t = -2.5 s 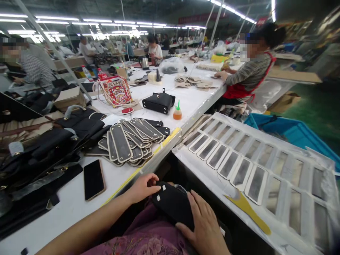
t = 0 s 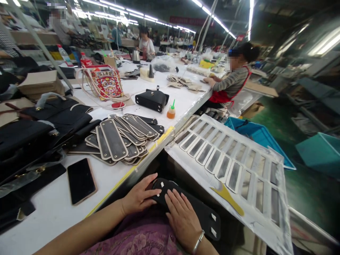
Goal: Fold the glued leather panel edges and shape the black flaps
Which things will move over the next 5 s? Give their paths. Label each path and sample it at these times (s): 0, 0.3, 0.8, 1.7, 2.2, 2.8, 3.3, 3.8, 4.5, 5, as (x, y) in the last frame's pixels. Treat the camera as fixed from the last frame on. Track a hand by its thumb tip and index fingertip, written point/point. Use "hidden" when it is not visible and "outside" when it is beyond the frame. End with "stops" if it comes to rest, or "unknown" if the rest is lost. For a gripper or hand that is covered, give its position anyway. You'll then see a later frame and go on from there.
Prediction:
black leather bag with studded base panel: (186, 209) (184, 207) (184, 208) (184, 205) (193, 212) (189, 205) (194, 209) (188, 199) (194, 208) (190, 208)
left hand: (155, 201)/(161, 191) (156, 205)/(162, 193) (172, 218)/(182, 190) (175, 218)/(182, 191) (176, 219)/(182, 190) unknown
right hand: (167, 209)/(164, 196) (187, 226)/(186, 206) (186, 223)/(191, 197) (182, 216)/(189, 198) (206, 217)/(212, 224) (187, 186)/(191, 191) (214, 206)/(214, 214) (195, 187)/(199, 194) (213, 209)/(219, 220) (209, 211)/(215, 224)

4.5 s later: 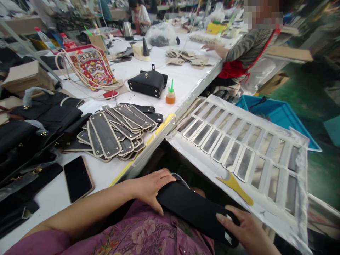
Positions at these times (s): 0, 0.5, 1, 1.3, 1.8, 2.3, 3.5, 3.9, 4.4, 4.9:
black leather bag with studded base panel: (193, 210) (190, 207) (192, 208) (194, 211) (200, 215) (188, 209) (187, 207) (190, 211) (187, 209) (185, 210)
left hand: (163, 216)/(179, 182) (165, 209)/(178, 184) (177, 217)/(188, 194) (177, 218)/(191, 194) (195, 217)/(211, 206) (207, 239)/(216, 212) (216, 241)/(222, 216) (214, 251)/(225, 232) (155, 190)/(156, 186) (149, 181)/(146, 187)
right hand: (216, 212)/(223, 222) (212, 210)/(219, 224) (216, 214)/(223, 225) (226, 222)/(232, 240) (227, 228)/(232, 244) (228, 229)/(231, 247) (229, 227)/(225, 222) (227, 224)/(225, 209) (191, 227)/(202, 201) (156, 208)/(165, 179)

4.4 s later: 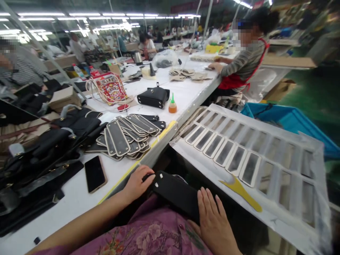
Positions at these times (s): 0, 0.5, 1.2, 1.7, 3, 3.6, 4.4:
black leather bag with studded base panel: (183, 197) (182, 197) (181, 188) (187, 190) (177, 185) stops
left hand: (156, 178)/(157, 176) (152, 173)/(149, 179) (156, 176)/(152, 178) (167, 178)/(159, 183) (156, 173)/(150, 177) (156, 175)/(149, 178) (156, 174)/(150, 174)
right hand: (189, 216)/(197, 191) (157, 197)/(166, 173) (153, 194)/(163, 168) (160, 195)/(171, 171) unknown

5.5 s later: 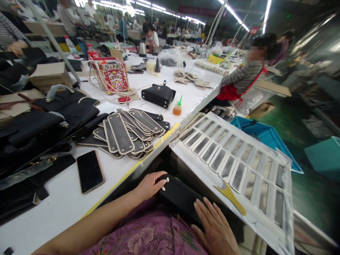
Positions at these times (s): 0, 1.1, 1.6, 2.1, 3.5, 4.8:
black leather bag with studded base panel: (186, 202) (189, 205) (194, 208) (192, 202) (190, 201) (193, 198)
left hand: (166, 180)/(169, 174) (182, 216)/(187, 187) (186, 214)/(189, 190) (174, 208)/(182, 184) (172, 204)/(184, 183) (176, 202)/(184, 180)
right hand: (193, 223)/(194, 203) (186, 218)/(188, 199) (196, 226)/(201, 206) (182, 210)/(188, 186) (178, 206)/(183, 184) (180, 181)/(184, 184)

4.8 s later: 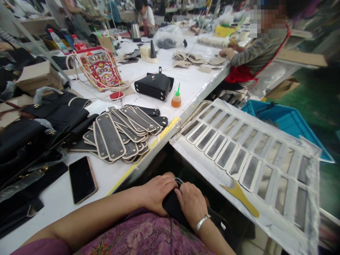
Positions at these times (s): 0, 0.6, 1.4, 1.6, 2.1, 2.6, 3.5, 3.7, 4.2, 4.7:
black leather bag with studded base panel: (190, 212) (182, 214) (189, 222) (192, 227) (189, 218) (188, 220) (194, 218) (195, 216) (196, 218) (195, 219)
left hand: (170, 218)/(180, 190) (173, 206)/(179, 190) (168, 234)/(180, 193) (173, 243)/(187, 196) outside/(215, 217) outside/(217, 218) outside/(234, 228) outside/(237, 220) (220, 253)/(236, 224) (219, 254)/(235, 232)
right hand: (176, 190)/(181, 193) (172, 192)/(175, 192) (209, 224)/(205, 219) (218, 235)/(210, 222) (215, 245)/(220, 213) (219, 239)/(218, 215) (232, 242)/(224, 225) (233, 238)/(223, 223) (250, 252)/outside outside

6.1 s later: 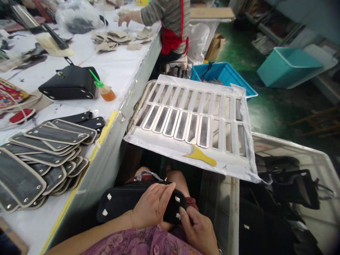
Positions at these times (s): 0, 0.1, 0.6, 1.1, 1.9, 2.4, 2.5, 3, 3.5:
black leather bag with studded base panel: (141, 203) (141, 203) (142, 202) (141, 207) (140, 207) (140, 212) (140, 210) (146, 204) (143, 204)
left hand: (172, 212)/(177, 185) (173, 217)/(175, 185) (173, 225)/(176, 204) (158, 229)/(164, 225) (162, 228)/(166, 195) (161, 233)/(165, 199) (161, 233)/(164, 194) (162, 199)/(167, 190) (162, 198)/(167, 191)
right hand: (182, 209)/(186, 223) (181, 210)/(186, 224) (180, 202)/(183, 202) (176, 212)/(174, 199) (169, 210)/(175, 200) (171, 211)/(177, 205) (171, 210)/(176, 205) (173, 203)/(174, 194) (170, 195)/(168, 191)

